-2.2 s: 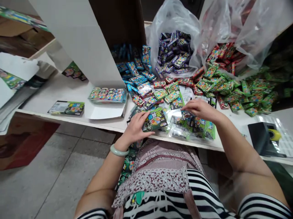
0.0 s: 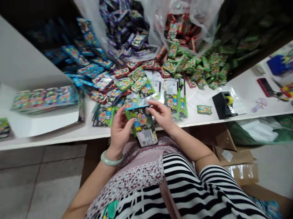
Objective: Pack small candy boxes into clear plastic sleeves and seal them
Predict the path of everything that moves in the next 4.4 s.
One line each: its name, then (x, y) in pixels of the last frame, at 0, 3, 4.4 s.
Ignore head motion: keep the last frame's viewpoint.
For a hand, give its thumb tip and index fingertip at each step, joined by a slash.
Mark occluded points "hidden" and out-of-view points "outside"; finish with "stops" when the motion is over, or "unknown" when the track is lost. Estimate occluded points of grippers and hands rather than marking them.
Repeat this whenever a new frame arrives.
green-black printed candy sleeve: (143, 125) (143, 140) (147, 133)
left hand: (136, 120)/(128, 106) (134, 117)/(133, 119) (139, 118)/(136, 115)

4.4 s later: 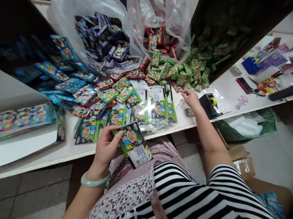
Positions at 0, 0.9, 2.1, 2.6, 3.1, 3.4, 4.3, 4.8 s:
green-black printed candy sleeve: (134, 145) (135, 145) (136, 149) (139, 138) outside (20, 119) (11, 113) (11, 113)
left hand: (123, 131)/(120, 128) (124, 129)/(122, 127) (133, 133)/(125, 129) (139, 147)/(137, 142) outside outside (74, 124)/(61, 110) (142, 127)/(140, 114)
right hand: (180, 95)/(178, 95) (181, 96)/(185, 98) (123, 131)/(128, 127) unknown

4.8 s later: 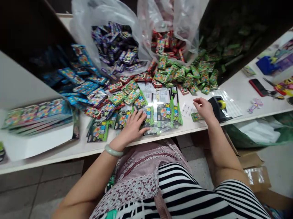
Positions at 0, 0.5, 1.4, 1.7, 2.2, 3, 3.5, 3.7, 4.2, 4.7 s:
white sticker sheet: (189, 109) (189, 109) (197, 102) (189, 106) (180, 109) (168, 128) (171, 130) (171, 132) stops
small green candy box: (196, 117) (195, 116) (190, 121) (190, 121) (190, 121) hidden hidden hidden hidden hidden
left hand: (148, 128)/(147, 115) (181, 111)/(182, 105) (185, 99)/(186, 95) (181, 105)/(180, 99) (171, 109)/(170, 101) (164, 117)/(158, 116) (163, 117)/(158, 116) (164, 118)/(159, 117) (168, 121)/(166, 120) (167, 118)/(163, 121)
right hand: (192, 104)/(191, 103) (193, 121)/(194, 111) (206, 107)/(209, 103) (196, 109)/(196, 104) (189, 112)/(189, 105) (182, 117)/(183, 117) (182, 117)/(184, 117) (184, 117)/(185, 120) (174, 122)/(178, 122) (175, 122)/(178, 125)

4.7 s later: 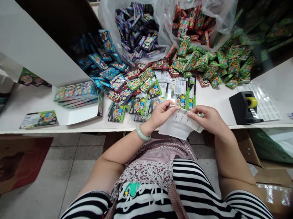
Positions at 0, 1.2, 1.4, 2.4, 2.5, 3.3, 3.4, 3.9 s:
green-black printed candy sleeve: hidden hidden hidden hidden hidden (178, 105) (175, 107) (171, 114)
white sticker sheet: (180, 123) (184, 122) (188, 113) (208, 111) (210, 110) (213, 110) stops
left hand: (179, 108)/(175, 111) (182, 110)/(178, 109) (182, 102)/(178, 100) (202, 102)/(206, 95) (198, 102)/(202, 97) (153, 121)/(155, 111) (152, 121)/(155, 112) (168, 131)/(170, 113)
right hand: (187, 114)/(191, 117) (195, 114)/(196, 112) (211, 119)/(211, 110) (213, 116)/(212, 111) (214, 117)/(213, 111) (170, 97)/(173, 83) (169, 96)/(172, 88) (173, 102)/(173, 91)

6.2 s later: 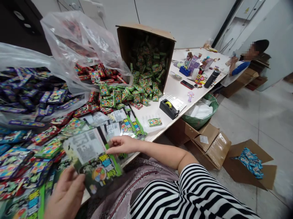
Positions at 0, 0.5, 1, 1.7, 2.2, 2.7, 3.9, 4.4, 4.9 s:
green-black printed candy sleeve: (93, 158) (107, 173) (112, 178) (106, 180) (113, 171) (114, 175) (114, 171) (115, 173) (109, 176)
right hand: (96, 163)/(110, 153) (108, 158)/(104, 143) (113, 153)/(114, 153) (107, 156)/(111, 153) (101, 156)/(104, 150) (106, 157)/(109, 155) (164, 115)/(163, 116) (121, 140)/(124, 138) (98, 158)/(105, 153)

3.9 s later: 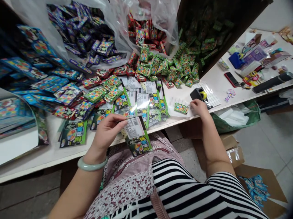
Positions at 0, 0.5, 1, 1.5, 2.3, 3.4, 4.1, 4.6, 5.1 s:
green-black printed candy sleeve: (136, 135) (138, 138) (133, 138) (134, 139) (94, 129) (108, 136) (113, 137) (98, 144) (99, 131)
small green candy box: (113, 94) (113, 94) (113, 94) (113, 94) (114, 99) (129, 126) hidden hidden hidden
left hand: (128, 121)/(124, 120) (132, 121)/(129, 122) (128, 119)/(127, 121) (132, 126)/(131, 121) (67, 140)/(61, 137) (108, 149)/(97, 122) (118, 152)/(105, 124) (109, 159)/(86, 136) (109, 145)/(91, 121)
right hand: (192, 104)/(190, 104) (153, 111)/(155, 111) (128, 118)/(134, 117) (127, 122)/(133, 118) (118, 102)/(115, 101) (138, 134)/(123, 129) (133, 141)/(110, 124) (129, 130)/(123, 122) (123, 75)/(121, 74)

